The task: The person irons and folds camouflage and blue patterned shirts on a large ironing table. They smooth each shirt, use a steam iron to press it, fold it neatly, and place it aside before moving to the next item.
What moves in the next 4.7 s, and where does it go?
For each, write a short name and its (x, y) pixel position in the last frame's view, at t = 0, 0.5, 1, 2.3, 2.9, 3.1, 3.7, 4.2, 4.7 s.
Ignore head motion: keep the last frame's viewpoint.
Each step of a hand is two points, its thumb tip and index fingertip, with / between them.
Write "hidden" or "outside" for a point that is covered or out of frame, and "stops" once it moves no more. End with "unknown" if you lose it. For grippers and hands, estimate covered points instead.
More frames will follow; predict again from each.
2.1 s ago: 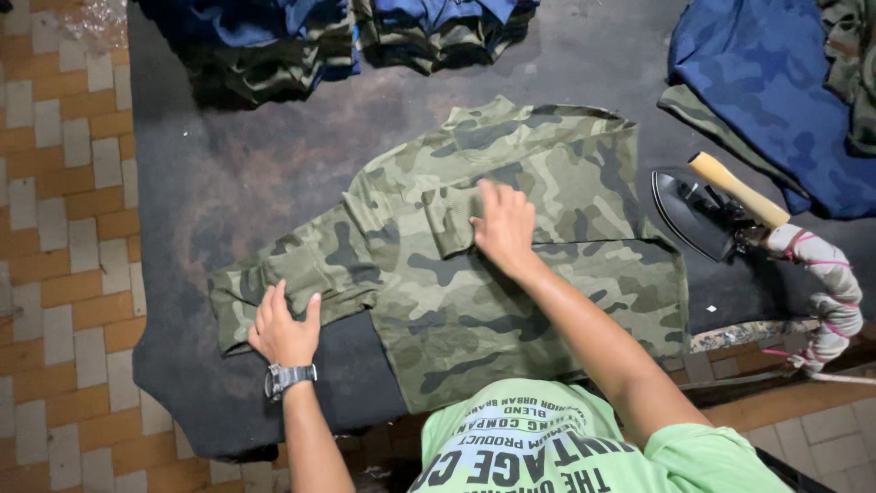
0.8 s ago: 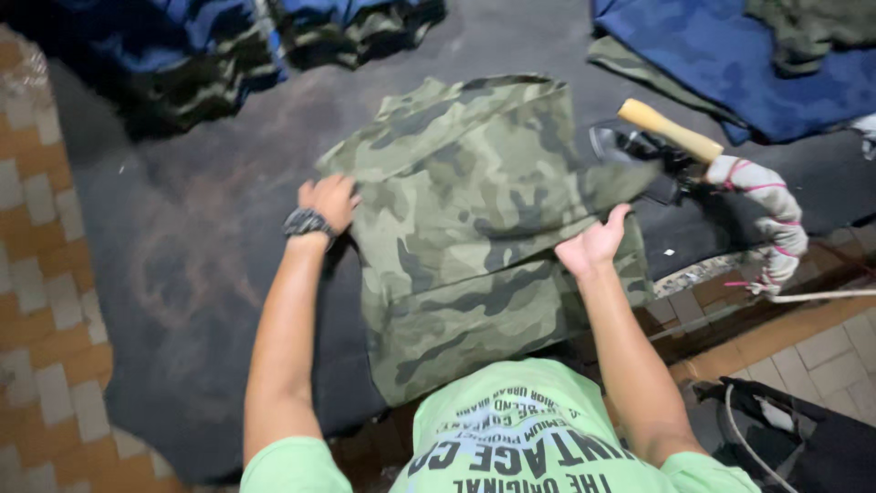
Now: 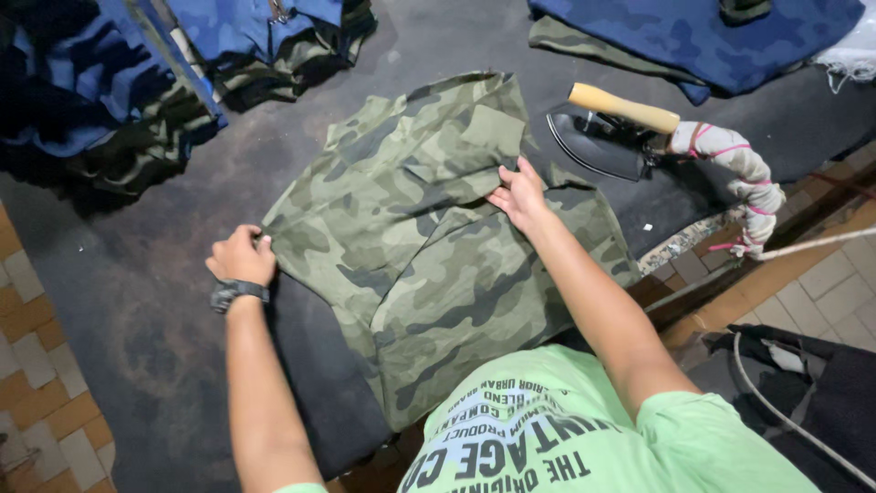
green camouflage zip-neck shirt: (445, 244) (435, 230) (435, 234) (445, 214) (438, 221) (438, 225) (438, 217) (434, 216) (454, 204)
left hand: (267, 240)/(254, 230) (362, 342)/(352, 323) (324, 351)/(317, 335) (360, 284)/(345, 263) (554, 130)/(540, 126) (529, 120)/(521, 125) (495, 169)/(466, 150) (503, 165)/(485, 150) (431, 346)/(398, 367)
right hand: (500, 166)/(502, 151) (505, 128)/(493, 136) (508, 130)/(512, 122) (641, 246)/(666, 234) (617, 319)/(622, 310) (608, 338)/(616, 327) (592, 321)/(603, 310) (626, 298)/(625, 295) (607, 296)/(616, 293)

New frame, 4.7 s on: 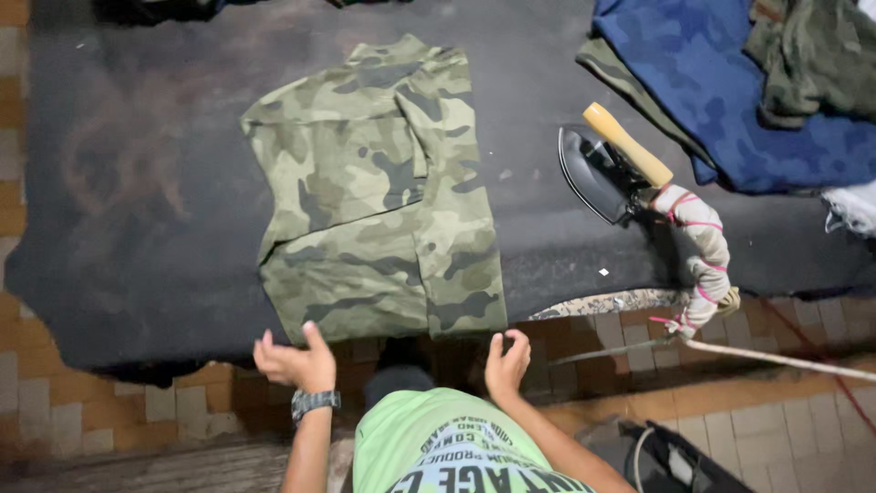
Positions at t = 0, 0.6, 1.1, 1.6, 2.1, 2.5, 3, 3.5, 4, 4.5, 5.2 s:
green camouflage zip-neck shirt: (383, 199) (364, 208) (403, 214) (384, 205) (393, 194) (372, 201) (362, 201) (360, 226) (362, 234) (375, 211) (378, 226)
left hand: (308, 325)/(265, 334) (287, 306)/(278, 319) (345, 170)/(335, 170) (349, 155)/(333, 120) (366, 332)/(356, 333) (358, 350)/(351, 355) (337, 342)/(334, 342) (352, 366)/(349, 361) (354, 402)/(344, 385) (342, 344)/(353, 348) (359, 401)/(370, 397)
right hand: (495, 336)/(504, 336) (325, 369)/(336, 357) (403, 373)/(404, 365) (411, 366)/(421, 362) (455, 346)/(463, 344) (409, 360)/(417, 360) (455, 330)/(464, 328) (449, 345)/(450, 340) (457, 371)/(460, 355) (467, 322)/(467, 333) (497, 357)/(499, 357)

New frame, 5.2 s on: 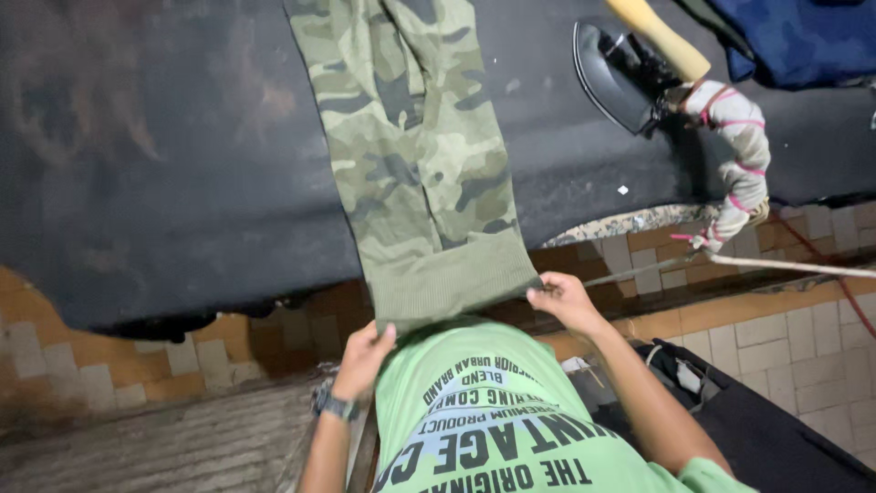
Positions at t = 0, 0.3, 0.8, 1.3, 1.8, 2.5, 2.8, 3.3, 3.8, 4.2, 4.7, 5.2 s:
green camouflage zip-neck shirt: (411, 151) (416, 120) (444, 128) (431, 108) (418, 108) (423, 120) (422, 105) (421, 98) (388, 92) (389, 130) (359, 43) (359, 43)
steam iron with wooden handle: (630, 68) (630, 68) (630, 68) (630, 68) (630, 68) (634, 153) (552, 110) outside outside (343, 38) (371, 103) (427, 132)
left hand: (394, 327)/(402, 324) (363, 261)/(369, 254) (367, 45)/(354, 62) (334, 30)/(323, 25) (356, 178)/(357, 190) (370, 212)/(362, 202) (365, 196)/(359, 185) (346, 16)/(343, 46) (304, 29)/(300, 37) (373, 223)/(376, 235) (286, 187)/(280, 186) (299, 189)/(283, 183)
right hand: (527, 289)/(528, 290) (554, 229)/(566, 227) (508, 33)/(512, 43) outside (509, 148)/(508, 155) (652, 144)/(674, 127) (594, 110)/(607, 82) outside (372, 1)/outside (348, 56)/(356, 17) (388, 121)/(389, 84) (444, 174)/(444, 142)

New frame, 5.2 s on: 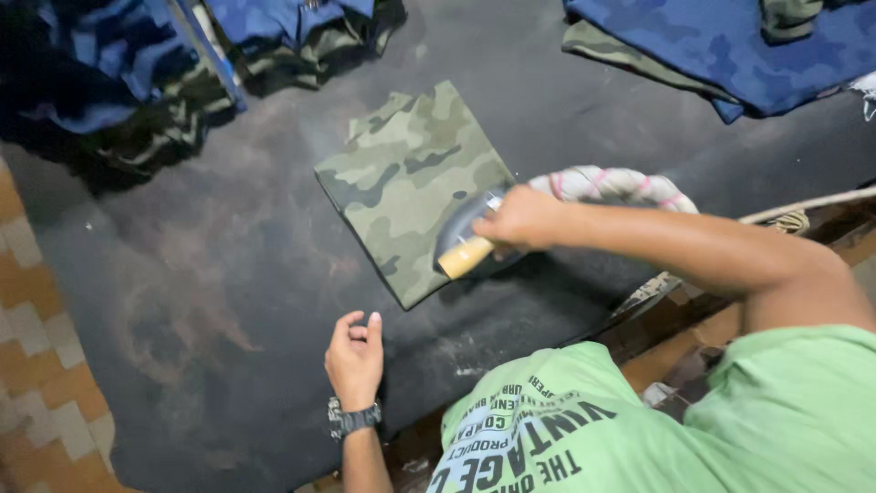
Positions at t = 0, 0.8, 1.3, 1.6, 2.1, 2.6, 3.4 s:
green camouflage zip-neck shirt: (413, 192) (451, 226) (420, 197) (428, 199) (433, 199) (420, 221) (392, 200)
steam iron with wooden handle: (476, 240) (620, 108) (620, 108) (620, 108) (620, 108) (620, 108) (478, 125)
left hand: (377, 317)/(362, 315) (350, 178)/(351, 201) (350, 280)/(335, 267) (404, 299)/(403, 287) (411, 287)/(401, 283) (387, 257)/(381, 251) (411, 274)/(409, 283)
right hand: (497, 258)/(488, 231) (467, 128)/(486, 123) (556, 158)/(555, 132) (546, 209)/(537, 201) (532, 204)/(545, 184) (480, 249)/(470, 214) (514, 114)/(525, 84)

